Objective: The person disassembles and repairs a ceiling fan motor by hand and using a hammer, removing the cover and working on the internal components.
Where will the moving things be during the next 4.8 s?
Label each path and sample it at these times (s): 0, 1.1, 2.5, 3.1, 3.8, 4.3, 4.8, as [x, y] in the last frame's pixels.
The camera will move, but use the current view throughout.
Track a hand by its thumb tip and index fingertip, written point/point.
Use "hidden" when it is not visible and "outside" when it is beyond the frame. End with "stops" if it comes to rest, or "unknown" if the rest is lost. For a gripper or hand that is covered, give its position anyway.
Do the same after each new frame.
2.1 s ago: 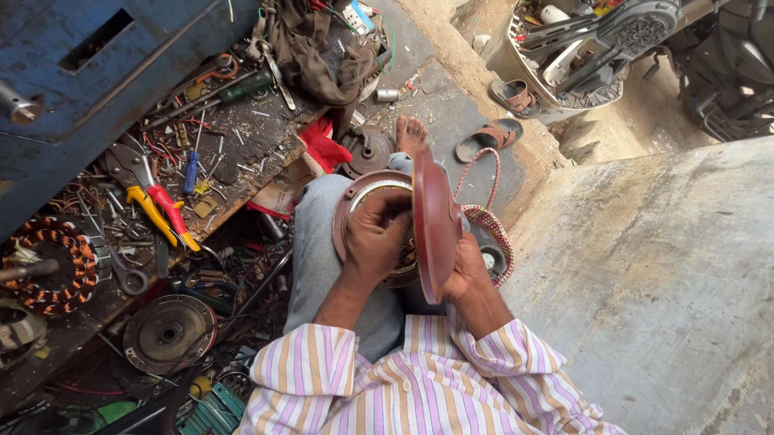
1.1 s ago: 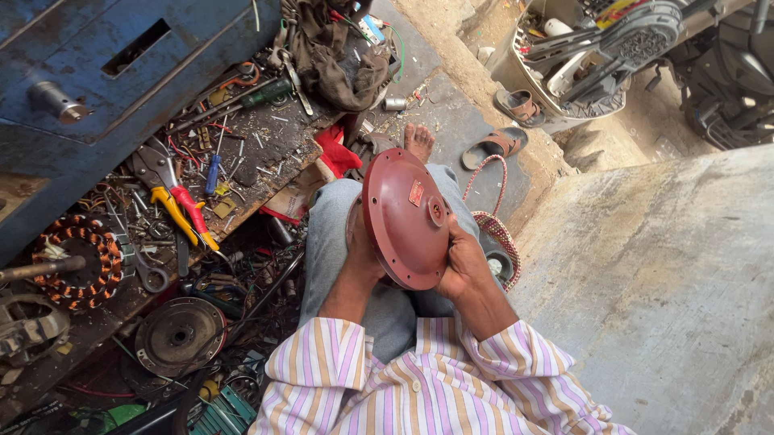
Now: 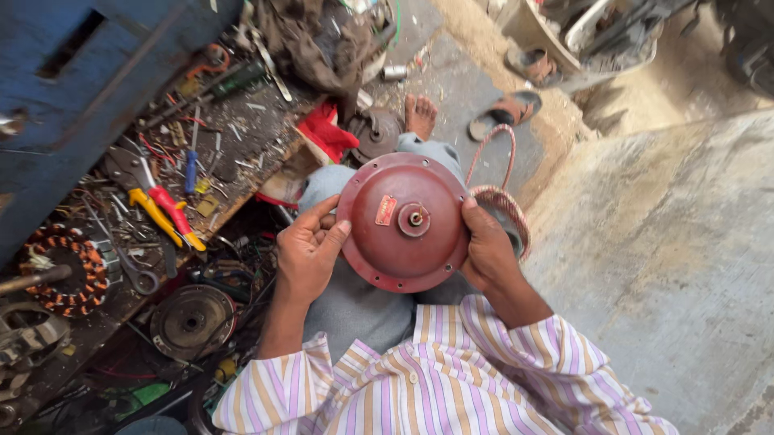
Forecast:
maroon fan motor cover: [404, 222] [405, 220] [411, 211] [402, 217] [379, 168] [396, 212] [451, 220]
fan motor body with stator and shaft: hidden hidden hidden hidden [353, 205] [359, 245] [410, 237]
left hand: [344, 225]/[339, 198] [350, 213]/[345, 189] [359, 185]/[364, 168] [349, 188]/[358, 169] outside [248, 362]/[214, 357] [305, 340]/[295, 335]
right hand: [471, 200]/[448, 196] [460, 227]/[454, 221] [446, 210]/[460, 182] [451, 199]/[452, 176] [394, 215]/[380, 150] [427, 212]/[417, 139] [437, 146]/[439, 167]

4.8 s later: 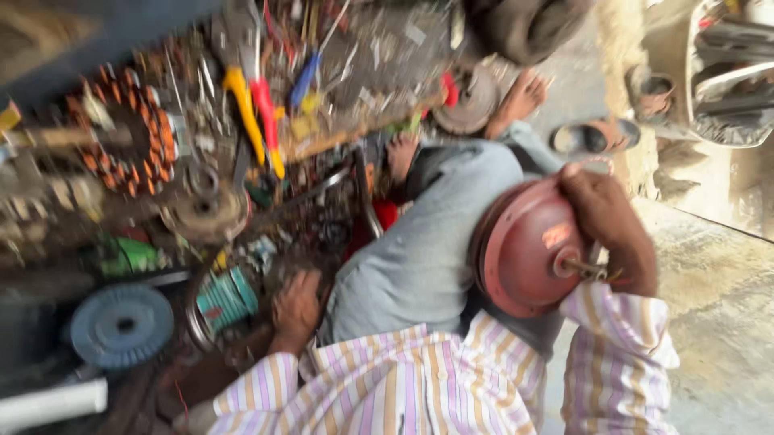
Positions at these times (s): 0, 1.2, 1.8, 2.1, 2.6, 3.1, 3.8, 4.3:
maroon fan motor cover: [538, 248] [577, 232] [557, 246] [556, 251] [549, 243] [561, 234] [541, 234] [544, 233]
fan motor body with stator and shaft: [484, 242] [546, 200] hidden hidden hidden hidden hidden hidden
claw hammer with rebar handle: hidden [506, 56] [543, 118] [525, 129] [487, 153] [410, 183] [442, 191] [613, 226]
left hand: [324, 280]/[315, 270] [455, 108]/[446, 102] [463, 142]/[460, 128] [391, 163]/[392, 152] [410, 166]/[411, 165] [331, 238]/[328, 217] [362, 243]/[355, 238] [437, 281]/[452, 241]
right hand: [573, 166]/[553, 184] [597, 192]/[585, 202] [605, 220]/[604, 203] [557, 295]/[604, 228] [526, 282]/[591, 221] [534, 281]/[585, 204] [518, 289]/[564, 202] [515, 279]/[572, 200]

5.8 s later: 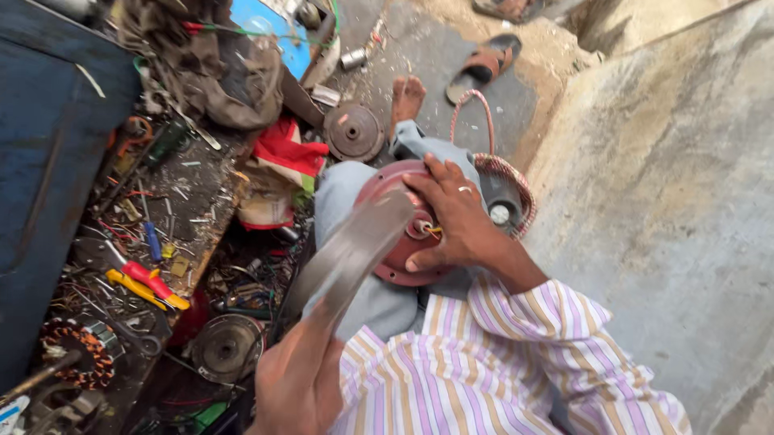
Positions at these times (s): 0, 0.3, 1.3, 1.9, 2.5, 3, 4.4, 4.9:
maroon fan motor cover: [411, 225] [411, 224] [413, 225] [415, 223] [404, 221] [384, 215] [378, 214] [377, 213]
claw hammer with rebar handle: [339, 278] [373, 250] [279, 300] [375, 253] [170, 217] [181, 205] [162, 192] [162, 192]
left hand: [335, 340]/[329, 294] [349, 319]/[349, 271] [333, 330]/[324, 290] [355, 312]/[355, 273] [195, 276]/[174, 251] [195, 276]/[176, 259] [334, 224]/[327, 208] [334, 229]/[324, 214]
right hand: [415, 267]/[411, 180] [414, 263]/[411, 176] [415, 267]/[412, 182] [420, 263]/[415, 180] [408, 263]/[410, 175] [382, 249]/[395, 173] [375, 244]/[379, 174] [379, 243]/[374, 173]

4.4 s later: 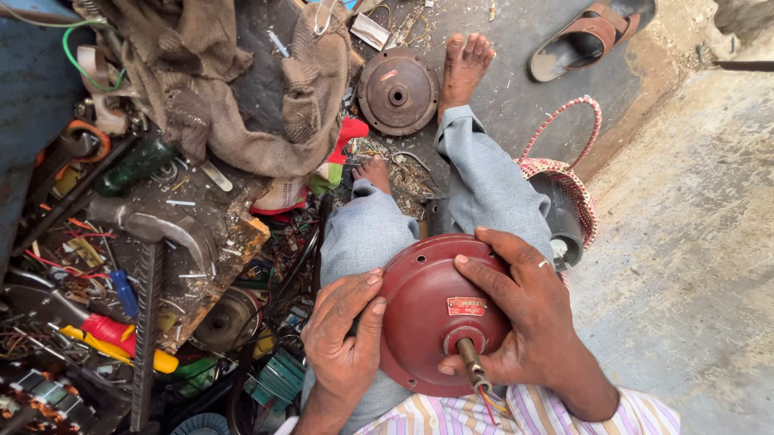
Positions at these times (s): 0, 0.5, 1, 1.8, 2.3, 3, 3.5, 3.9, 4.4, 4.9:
maroon fan motor cover: [450, 317] [449, 317] [436, 329] [445, 334] [439, 342] [435, 340] [437, 340] [444, 342] [449, 337] [453, 340]
left hand: [381, 298]/[376, 278] [380, 305]/[370, 286] [368, 314]/[356, 293] [85, 217]/[64, 200] [117, 97]/[124, 100] [130, 74]/[144, 94] [142, 132]/[137, 129] [398, 299]/[399, 286] [397, 288]/[399, 284] [400, 294]/[408, 279]
right hand: [441, 365]/[464, 259] [447, 366]/[459, 258] [439, 368]/[443, 263] [443, 362]/[448, 255] [438, 374]/[444, 262] [431, 372]/[437, 261] [436, 366]/[440, 269] [438, 373]/[446, 276] [442, 371]/[450, 272] [448, 374]/[456, 272]

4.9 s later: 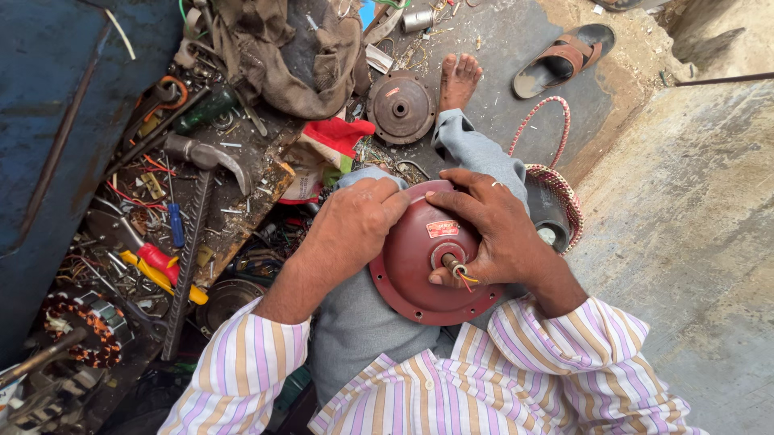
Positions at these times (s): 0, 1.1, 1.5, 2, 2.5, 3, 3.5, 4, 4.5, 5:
maroon fan motor cover: [437, 253] [439, 258] [435, 260] [430, 248] [427, 239] [426, 235] [437, 243] stops
claw hammer with rebar handle: [193, 226] [186, 248] [407, 339] [382, 406] [348, 399] [353, 353] [170, 206] [169, 193] [159, 235] [159, 235]
small metal screw: hidden [411, 195] [409, 200] [398, 194] [395, 187] [396, 180] [406, 182] [406, 187] stops
left hand: [391, 216]/[397, 205] [195, 267]/[178, 249] [386, 370]/[387, 321] [372, 427]/[366, 409] [361, 423]/[357, 406] [348, 378]/[351, 354] [186, 236]/[169, 206] [168, 226]/[162, 209] [348, 248]/[339, 228] [402, 190]/[401, 186]
right hand: [434, 283]/[435, 196] [409, 174]/[429, 189] [400, 177]/[429, 189] [391, 165]/[456, 114] [387, 158]/[452, 84] [386, 156]/[447, 83] [405, 157]/[426, 155] [410, 184]/[407, 166] [436, 176]/[432, 172] [445, 174]/[441, 167]

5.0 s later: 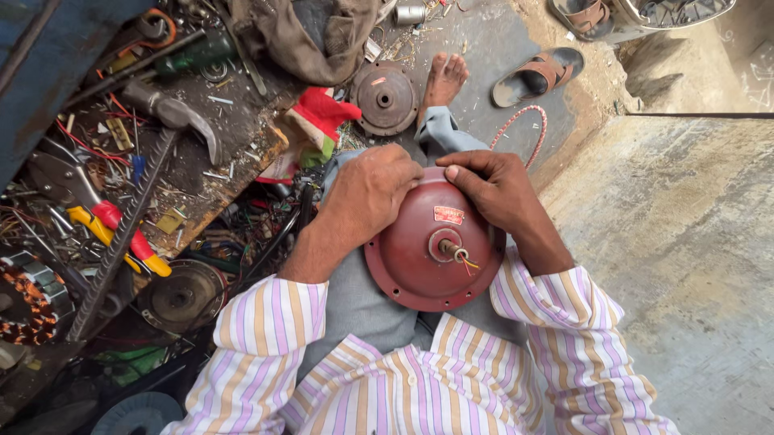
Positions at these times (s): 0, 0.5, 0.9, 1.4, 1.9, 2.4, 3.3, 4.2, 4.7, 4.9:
claw hammer with rebar handle: [143, 193] [143, 193] [143, 193] [143, 193] [160, 163] [256, 252] [321, 355] [384, 300] [329, 271] [247, 258]
left hand: [415, 181]/[414, 177] [413, 186]/[415, 183] [415, 186]/[415, 175] [412, 189]/[417, 179] [171, 185]/[130, 159] [273, 301]/[262, 258] [385, 334]/[419, 301] [360, 329]/[395, 298] [339, 323]/[335, 326] [256, 295]/[242, 255]
right hand: [451, 172]/[445, 166] [449, 172]/[446, 167] [449, 172]/[445, 167] [449, 173]/[446, 167] [448, 164]/[442, 157] [469, 226]/[468, 178] [428, 293]/[451, 204] [431, 285]/[441, 199] [429, 289]/[446, 197] [428, 293]/[448, 202]

